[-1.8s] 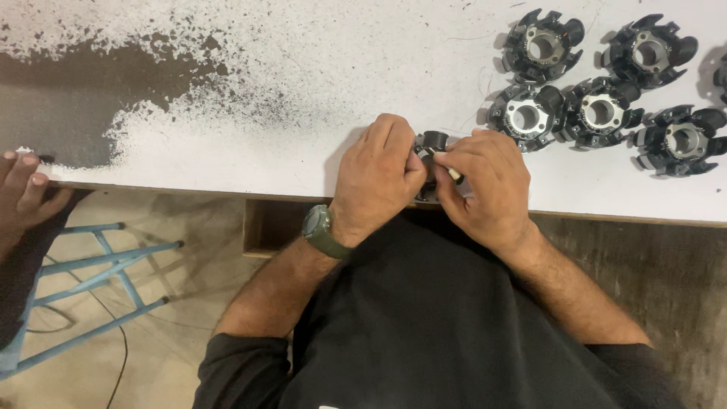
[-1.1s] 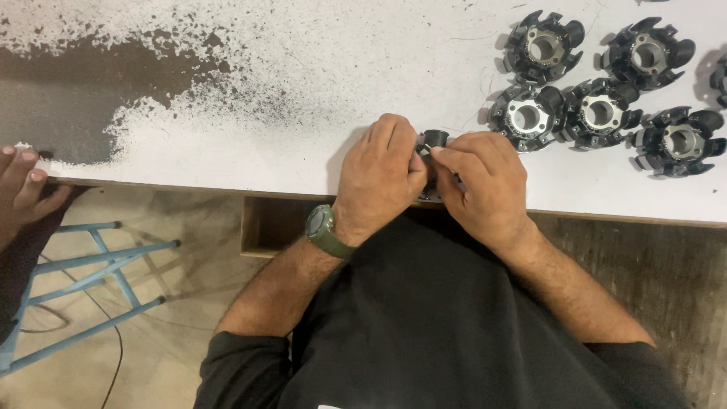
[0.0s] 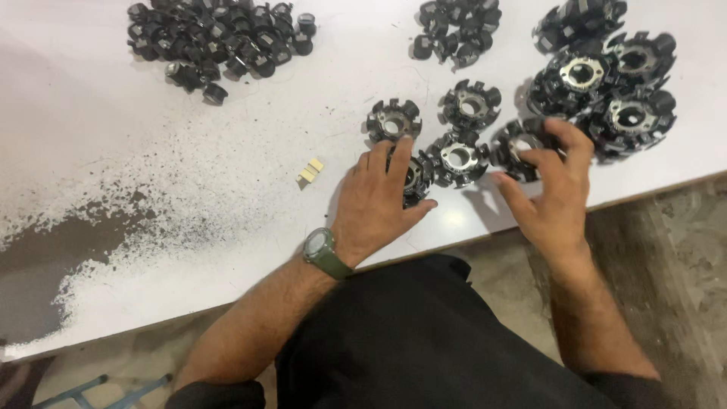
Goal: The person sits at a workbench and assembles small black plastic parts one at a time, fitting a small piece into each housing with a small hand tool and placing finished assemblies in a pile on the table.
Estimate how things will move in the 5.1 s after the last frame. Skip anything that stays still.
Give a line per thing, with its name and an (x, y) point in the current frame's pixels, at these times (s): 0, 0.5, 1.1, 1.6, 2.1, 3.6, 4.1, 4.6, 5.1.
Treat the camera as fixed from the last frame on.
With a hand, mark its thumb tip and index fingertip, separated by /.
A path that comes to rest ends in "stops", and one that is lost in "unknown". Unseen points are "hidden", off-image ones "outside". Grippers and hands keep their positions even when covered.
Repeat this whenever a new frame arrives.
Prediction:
small blade with yellow taped handle: (309, 173) (309, 173) (309, 173) (309, 173) (309, 173) (309, 173) (303, 172) (31, 331) (327, 239)
black stator with metal hub: (408, 176) (406, 120) (438, 156) (543, 32) (670, 26) hidden hidden hidden hidden
black stator with metal hub: (525, 149) (477, 145) (528, 163) (606, 186) (633, 149) hidden hidden hidden hidden
stack of black stators: (626, 120) (626, 120) (626, 120) (626, 120) (675, 85) hidden hidden hidden hidden
stack of black stators: (636, 61) (636, 61) (636, 61) (636, 61) outside hidden hidden hidden hidden
left hand: (430, 208)/(408, 136) (429, 149)/(403, 69) (443, 194)/(455, 120) (599, 6)/outside outside (401, 67)/(408, 67) (305, 181)/(298, 173) (63, 330)/(46, 332) (336, 244)/(328, 237)
right hand: (492, 174)/(521, 151) (452, 181)/(474, 151) (504, 196)/(531, 167) (546, 213)/(700, 158) (571, 187)/(713, 101) (559, 139)/(573, 120) (367, 125)/(369, 66) outside (344, 236)/(336, 223)

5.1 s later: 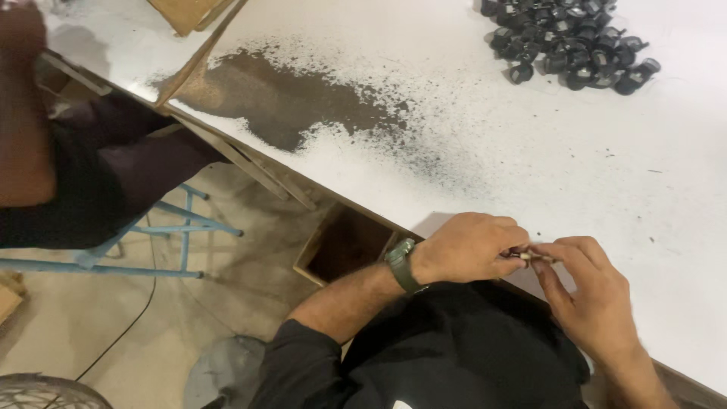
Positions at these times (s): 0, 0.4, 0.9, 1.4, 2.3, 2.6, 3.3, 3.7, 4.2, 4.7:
small blade with yellow taped handle: (529, 256) (612, 268) (613, 272) (637, 268) (573, 266) (581, 286) (554, 300) (549, 306) stops
small black coil bobbin: (520, 72) (520, 72) (520, 72) (531, 146) (547, 272) (553, 272) (543, 274) stops
left hand: (522, 264)/(516, 252) (479, 321)/(503, 285) (520, 129)/(499, 110) (535, 161)/(546, 146) (523, 283)/(532, 279) (522, 284)/(528, 267) (532, 284)/(537, 278) (513, 287)/(518, 285) (520, 277)/(530, 275) (523, 281)/(527, 275)
right hand: (533, 264)/(534, 248) (616, 276)/(629, 270) (615, 280)/(613, 273) (636, 290)/(628, 276) (534, 293)/(560, 272) (559, 299)/(575, 294) (537, 302)/(552, 295) (531, 302)/(544, 297) stops

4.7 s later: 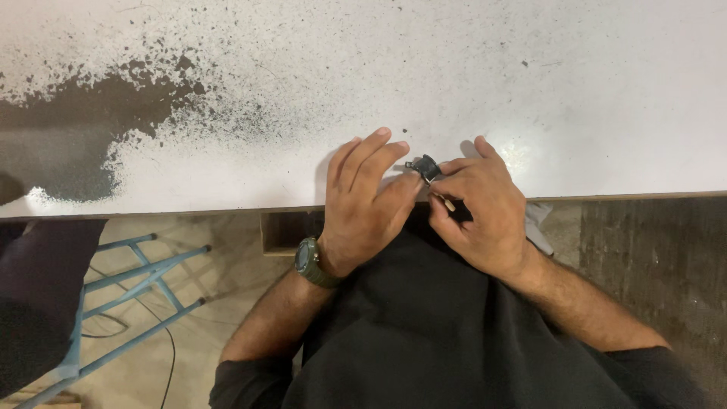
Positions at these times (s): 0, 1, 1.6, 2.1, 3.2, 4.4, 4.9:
small blade with yellow taped handle: (444, 199) (433, 177) (446, 142) (440, 153) (450, 204) hidden hidden
small black coil bobbin: hidden hidden (165, 15) (165, 15) hidden (371, 147) (373, 148)
left hand: (415, 182)/(412, 177) (409, 183)/(411, 179) (399, 178)/(395, 173) (400, 179)/(397, 162) (411, 196)/(404, 193) (385, 168)/(378, 133) (391, 174)/(381, 138)
right hand: (435, 197)/(438, 189) (435, 184)/(434, 185) (430, 184)/(436, 157) (425, 197)/(433, 171) (440, 201)/(441, 197) unknown

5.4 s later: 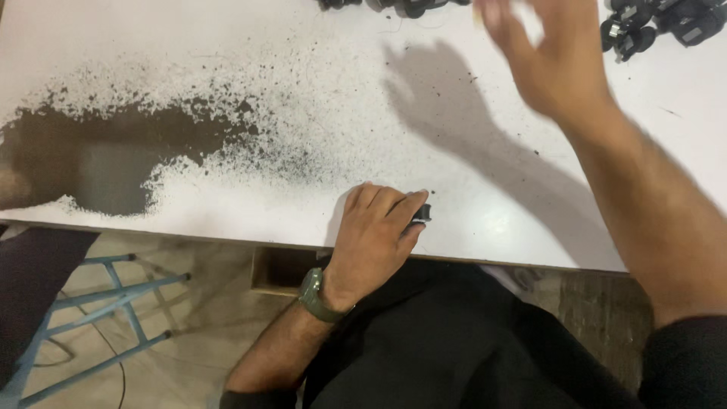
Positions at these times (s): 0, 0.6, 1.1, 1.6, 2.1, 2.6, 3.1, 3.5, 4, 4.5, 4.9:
small blade with yellow taped handle: hidden (458, 199) (466, 250) (465, 257) (456, 262) (450, 248) (462, 213) (458, 221) stops
small black coil bobbin: (420, 212) (455, 222) (452, 226) (453, 229) (447, 228) (449, 228) (449, 234) (447, 241) stops
left hand: (421, 230)/(425, 194) (432, 235)/(443, 216) (435, 242)/(435, 232) (443, 244)/(442, 241) (434, 241)/(434, 232) (426, 242)/(428, 232) (430, 232)/(431, 226) (426, 241)/(430, 236) (425, 240)/(424, 243) (421, 240)/(420, 241) (420, 239)/(421, 231)
right hand: (486, 56)/(483, 55) (445, 237)/(456, 207) (460, 252)/(468, 250) (454, 254)/(462, 248) (450, 259)/(458, 260) (456, 253)/(453, 252) (442, 249)/(451, 224) (440, 258)/(451, 232) (432, 258)/(447, 235) (437, 261)/(445, 237) (442, 262)/(449, 232)

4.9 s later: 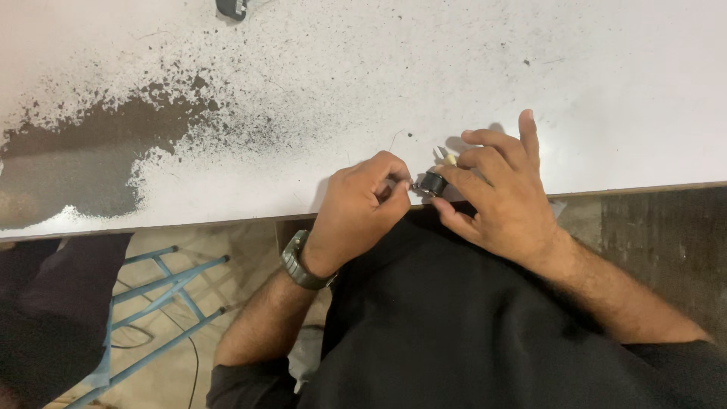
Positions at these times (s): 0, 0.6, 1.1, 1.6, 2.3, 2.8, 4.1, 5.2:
small blade with yellow taped handle: (448, 157) (458, 205) (463, 212) (460, 213) (605, 58) (468, 126) (456, 199) (440, 192)
small black coil bobbin: (432, 183) (445, 184) (446, 183) (445, 183) outside hidden hidden hidden
small black coil bobbin: (232, 7) (232, 7) (232, 7) (232, 7) (232, 7) (398, 154) (432, 171) (428, 170)
left hand: (406, 185)/(406, 176) (427, 196)/(424, 192) (429, 195)/(426, 191) (426, 195)/(423, 191) (258, 34)/(215, 7) (399, 161)/(398, 132) (419, 191)/(421, 186) (415, 191)/(417, 182)
right hand: (440, 205)/(440, 172) (453, 208)/(460, 197) (456, 212)/(462, 204) (452, 212)/(458, 204) (594, 76)/(603, 65) (468, 171)/(463, 144) (448, 197)/(452, 191) (443, 193)/(440, 196)

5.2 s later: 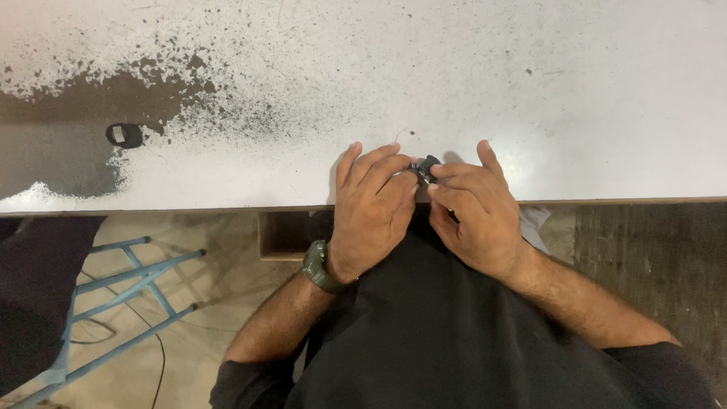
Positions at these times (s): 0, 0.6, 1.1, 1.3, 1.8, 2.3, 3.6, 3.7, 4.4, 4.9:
small blade with yellow taped handle: (435, 191) (451, 141) (448, 154) (449, 156) (448, 157) (455, 157) (380, 181) (346, 251) (463, 187) (495, 157)
small black coil bobbin: (124, 135) (124, 135) (124, 135) (124, 135) (124, 135) (124, 135) (124, 135) (46, 152) (269, 152) (372, 152)
left hand: (411, 189)/(414, 180) (409, 183)/(404, 173) (406, 190)/(405, 184) (403, 192)/(404, 189) (408, 191)/(407, 190) (411, 185)/(403, 183) (134, 114)/(72, 101) (132, 103)/(79, 91) (408, 86)/(382, 19) (380, 147)/(355, 131)
right hand: (437, 193)/(436, 195) (433, 188)/(442, 157) (430, 199)/(439, 173) (429, 200)/(440, 173) (428, 200)/(441, 173) (435, 196)/(445, 172) (393, 197)/(385, 178) (361, 241)/(345, 230) (469, 195)/(466, 178) (503, 176)/(487, 173)

